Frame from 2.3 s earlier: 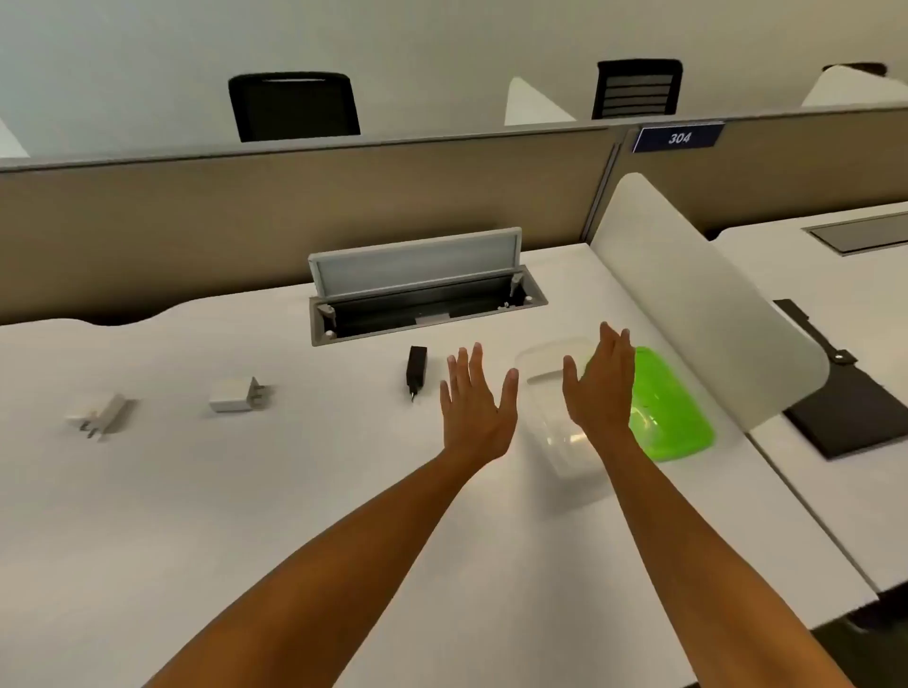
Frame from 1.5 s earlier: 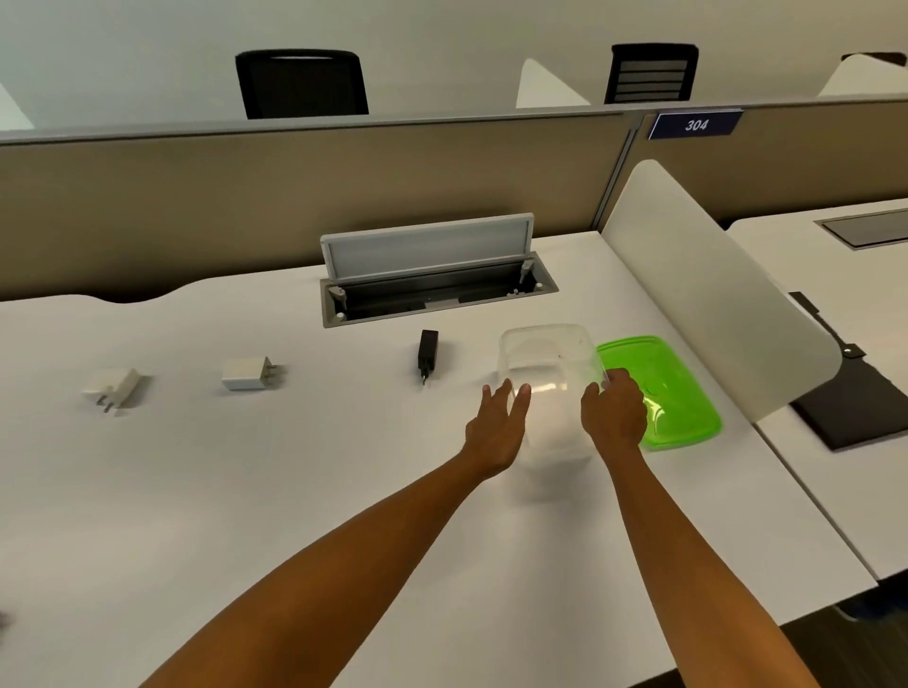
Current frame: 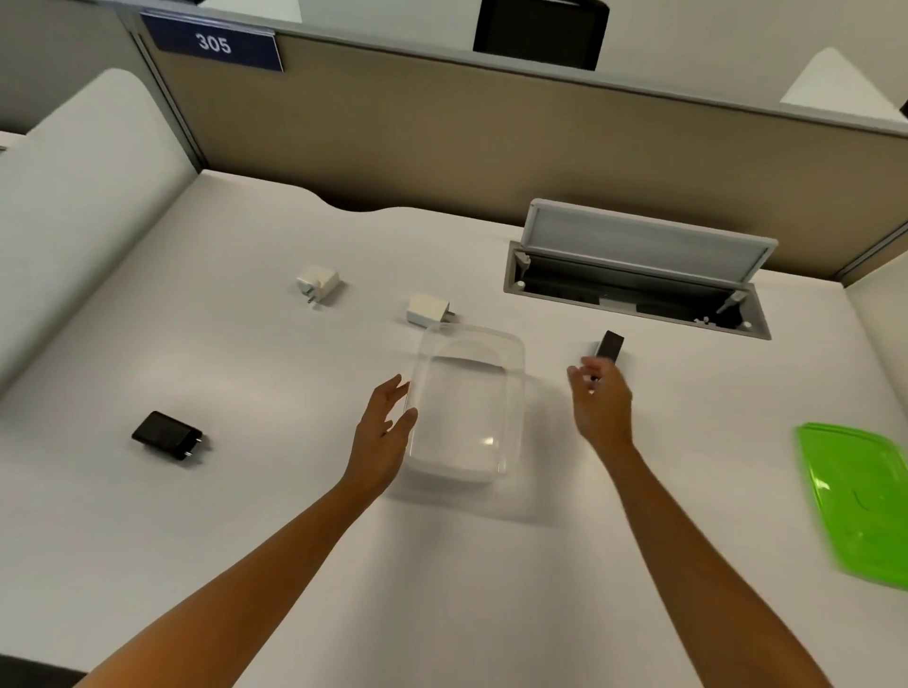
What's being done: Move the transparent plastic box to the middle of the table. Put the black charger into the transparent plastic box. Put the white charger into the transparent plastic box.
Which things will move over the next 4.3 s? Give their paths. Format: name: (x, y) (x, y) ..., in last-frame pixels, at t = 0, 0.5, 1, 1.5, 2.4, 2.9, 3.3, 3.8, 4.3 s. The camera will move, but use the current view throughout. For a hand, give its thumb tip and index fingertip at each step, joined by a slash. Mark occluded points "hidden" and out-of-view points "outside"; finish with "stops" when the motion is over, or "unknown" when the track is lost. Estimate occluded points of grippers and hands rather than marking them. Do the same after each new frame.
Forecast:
long black charger: (609, 348) (597, 359) (475, 394) (455, 451) stops
white charger: (427, 311) (427, 311) (427, 311) (427, 311) (427, 311) (420, 308) (452, 303) (452, 407) (459, 420)
left hand: (410, 407)/(402, 378) (405, 398)/(404, 390) (404, 401)/(413, 391) (404, 398)/(414, 383) (366, 403)/(348, 373) stops
right hand: (578, 370)/(586, 362) (603, 368)/(605, 353) (466, 403)/(474, 384) (449, 439)/(444, 437) (435, 287)/(433, 286) (418, 320)/(416, 292) (435, 311)/(447, 281) (449, 428)/(451, 389) (460, 444)/(454, 404)

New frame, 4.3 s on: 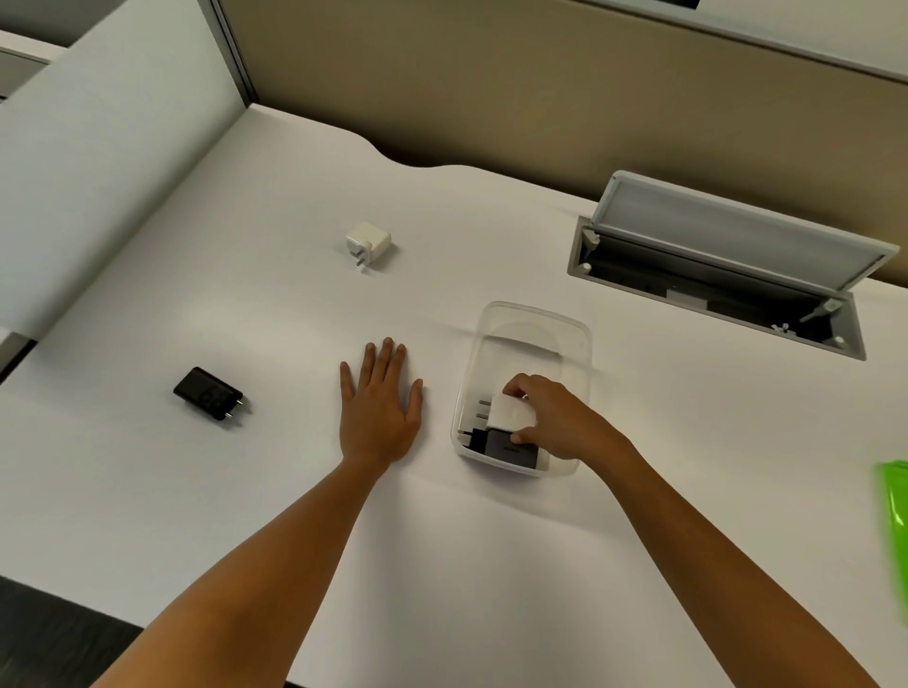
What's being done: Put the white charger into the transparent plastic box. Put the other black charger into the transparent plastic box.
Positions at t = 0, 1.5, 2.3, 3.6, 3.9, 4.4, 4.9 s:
white charger: (369, 243) (373, 266) (522, 365) (522, 380) stops
small black charger: (209, 393) (209, 393) (209, 393) (202, 384) (234, 380) (458, 317) (545, 341)
left hand: (416, 382)/(397, 345) (346, 357)/(326, 322) (347, 360)/(325, 326) (238, 385)/(162, 404) (259, 398)/(221, 400) (460, 348)/(442, 315) (524, 351)/(545, 322)
right hand: (512, 440)/(507, 395) (371, 284)/(383, 253) (516, 391)/(522, 348) (601, 413)/(623, 390) (621, 428)/(633, 415) (604, 443)/(626, 421) (604, 442)/(628, 418)

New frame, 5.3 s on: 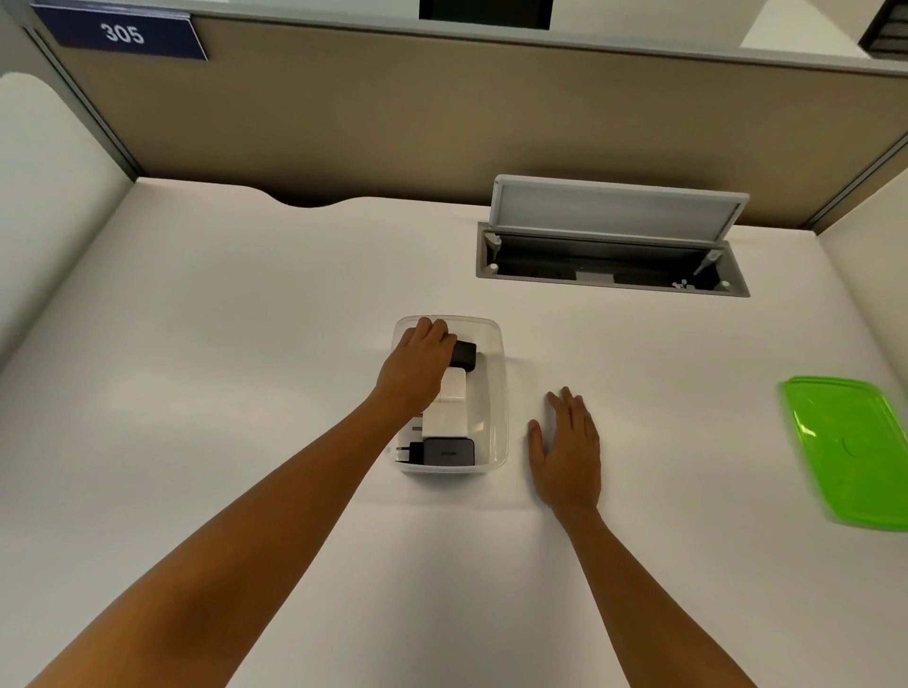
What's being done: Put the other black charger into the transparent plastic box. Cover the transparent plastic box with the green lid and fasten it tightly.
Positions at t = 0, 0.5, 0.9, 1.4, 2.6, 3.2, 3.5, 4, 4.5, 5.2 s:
green plastic lid: (851, 450) (851, 450) (851, 450) (851, 450) (574, 336) (453, 379) (440, 385) (447, 386) (446, 395) (446, 397)
small black charger: (461, 355) (469, 349) (442, 352) (442, 352) (442, 352) hidden hidden hidden hidden hidden
left hand: (437, 364)/(451, 332) (473, 359)/(477, 340) (565, 388)/(565, 371) (592, 395)/(593, 376) (512, 376)/(493, 348) (400, 379)/(388, 358) (393, 391)/(368, 370) (380, 400)/(381, 382) (390, 428)/(381, 423) (396, 446)/(391, 435)
right hand: (535, 423)/(554, 395) (534, 424)/(554, 397) (648, 438)/(672, 412) (743, 447)/(766, 435) (651, 339)/(655, 321) (509, 386)/(515, 366) (497, 393)/(501, 367) (499, 397)/(503, 376) (497, 421)/(516, 399) (501, 419)/(508, 421)

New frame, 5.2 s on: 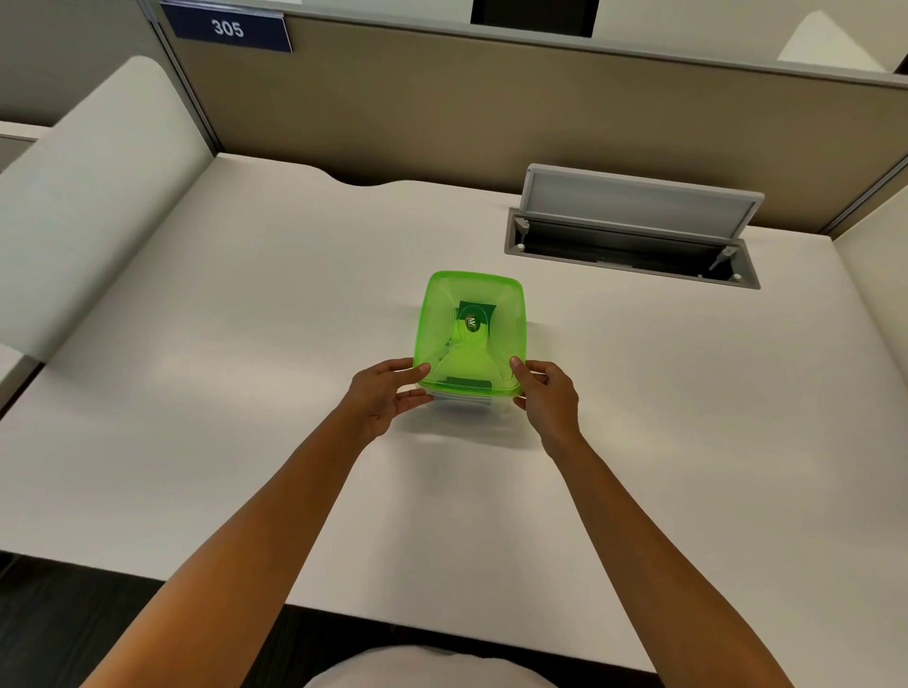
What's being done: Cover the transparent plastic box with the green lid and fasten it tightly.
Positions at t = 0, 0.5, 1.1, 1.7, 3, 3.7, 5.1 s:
transparent plastic box: (468, 390) (468, 390) (469, 377) (477, 370) (491, 365) (492, 359) (493, 372)
green plastic lid: (471, 333) (469, 335) (471, 335) (477, 352) (492, 352) stops
left hand: (426, 372)/(421, 366) (422, 378)/(419, 367) (426, 379)/(421, 365) (409, 328)/(419, 362) (441, 292)/(427, 328) (435, 289)/(427, 314) (449, 338)/(457, 326)
right hand: (517, 358)/(523, 366) (509, 363)/(520, 375) (510, 376)/(520, 383) (533, 359)/(537, 345) (564, 315)/(562, 351) (564, 316)/(564, 348) (541, 331)/(553, 320)

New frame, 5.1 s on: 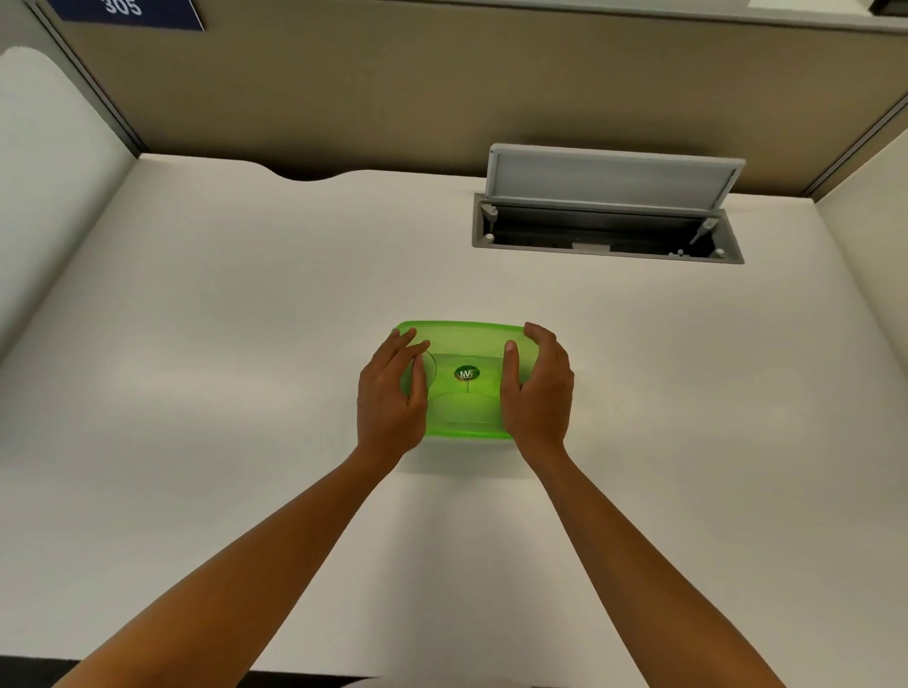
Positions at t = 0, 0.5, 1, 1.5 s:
transparent plastic box: (465, 397) (469, 394) (487, 333) (495, 283)
green plastic lid: (465, 380) (469, 380) (488, 321) (495, 269)
left hand: (415, 359)/(423, 343) (393, 361)/(406, 357) (413, 303)/(420, 299) (426, 249)/(442, 257)
right hand: (516, 344)/(528, 328) (545, 369)/(543, 359) (563, 309)/(554, 303) (567, 257)/(554, 258)

